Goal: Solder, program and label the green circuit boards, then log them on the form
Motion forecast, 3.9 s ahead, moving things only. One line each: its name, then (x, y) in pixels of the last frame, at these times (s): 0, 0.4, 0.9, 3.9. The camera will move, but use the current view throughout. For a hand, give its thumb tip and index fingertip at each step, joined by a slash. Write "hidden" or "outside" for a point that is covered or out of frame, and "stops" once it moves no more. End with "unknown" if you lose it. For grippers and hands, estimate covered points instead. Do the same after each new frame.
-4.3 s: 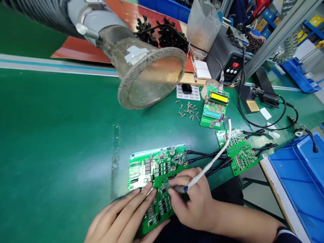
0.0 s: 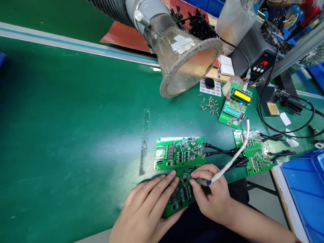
programming probe with white cable: (204, 182) (204, 182) (203, 181) (195, 173)
right hand: (194, 184)/(192, 178) (194, 183)/(192, 177) (194, 182)/(193, 176) (193, 177)/(188, 172)

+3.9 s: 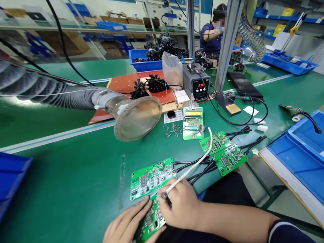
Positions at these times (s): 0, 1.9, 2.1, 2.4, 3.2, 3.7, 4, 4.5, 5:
programming probe with white cable: (165, 195) (166, 197) (166, 198) (167, 197) (167, 195) (239, 135) (232, 125) (231, 127) (219, 134)
green circuit board with black leads: (153, 178) (153, 178) (153, 178) (153, 178) (154, 178) (143, 178) (135, 177) (119, 176) (119, 176)
green circuit board with black leads: (215, 142) (215, 142) (215, 142) (215, 142) (215, 142) (215, 142) (215, 142) (213, 143) (208, 145)
green circuit board with black leads: (230, 159) (230, 159) (230, 159) (230, 159) (230, 159) (230, 159) (230, 159) (226, 160) (221, 163)
right hand: (162, 199)/(159, 196) (163, 199)/(159, 198) (163, 199)/(159, 199) (163, 199)/(159, 198) (161, 199)/(159, 196) (234, 138)/(226, 137) (227, 128)/(225, 126) (226, 130)/(223, 128) (214, 138)/(212, 135)

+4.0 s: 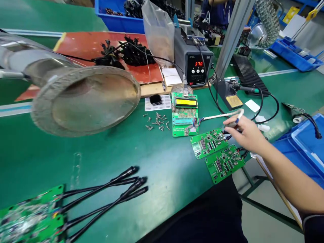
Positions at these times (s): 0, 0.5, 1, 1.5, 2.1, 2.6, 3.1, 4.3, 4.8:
programming probe with white cable: (234, 124) (233, 125) (217, 133) (216, 133) (216, 132) (214, 133) (214, 132) (215, 134) (218, 133)
green circuit board with black leads: (90, 188) (59, 192) stops
green circuit board with black leads: (210, 143) (207, 141) (200, 144) stops
green circuit board with black leads: (226, 163) (221, 164) (215, 169) stops
right hand: (228, 127)/(225, 124) (225, 129)/(222, 125) (210, 137)/(207, 133) (209, 136)/(207, 134) (209, 135)/(207, 134) (207, 136)/(206, 135) (206, 136)/(206, 135) (208, 136)/(207, 135) (210, 136)/(208, 134)

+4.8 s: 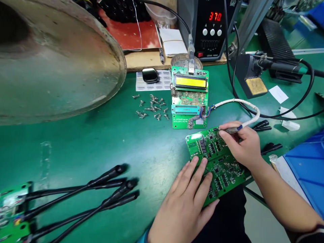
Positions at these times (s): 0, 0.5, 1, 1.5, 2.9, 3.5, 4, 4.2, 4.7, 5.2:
programming probe with white cable: (234, 130) (234, 131) (231, 131) (227, 131) (226, 130) stops

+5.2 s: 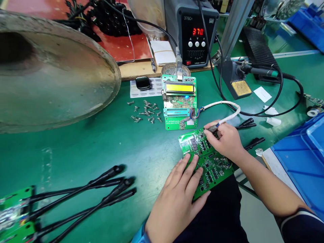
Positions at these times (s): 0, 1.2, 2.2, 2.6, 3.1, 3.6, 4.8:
programming probe with white cable: (214, 128) (214, 128) (215, 128) (219, 125) (229, 159) (229, 159) (226, 159)
right hand: (207, 131)/(205, 129) (206, 131)/(205, 129) (207, 131)/(206, 130) (211, 131)/(209, 127) (219, 163)/(217, 160) (218, 163)/(216, 159) (216, 164)/(213, 160)

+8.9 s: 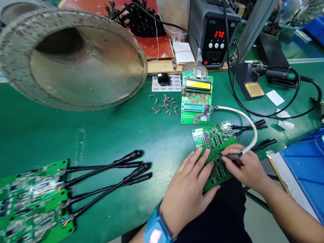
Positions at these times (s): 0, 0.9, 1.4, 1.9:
programming probe with white cable: (234, 156) (236, 158) (252, 154) (245, 158)
right hand: (225, 159)/(223, 156) (226, 159)/(223, 156) (238, 155)/(236, 152) (231, 160)/(231, 158)

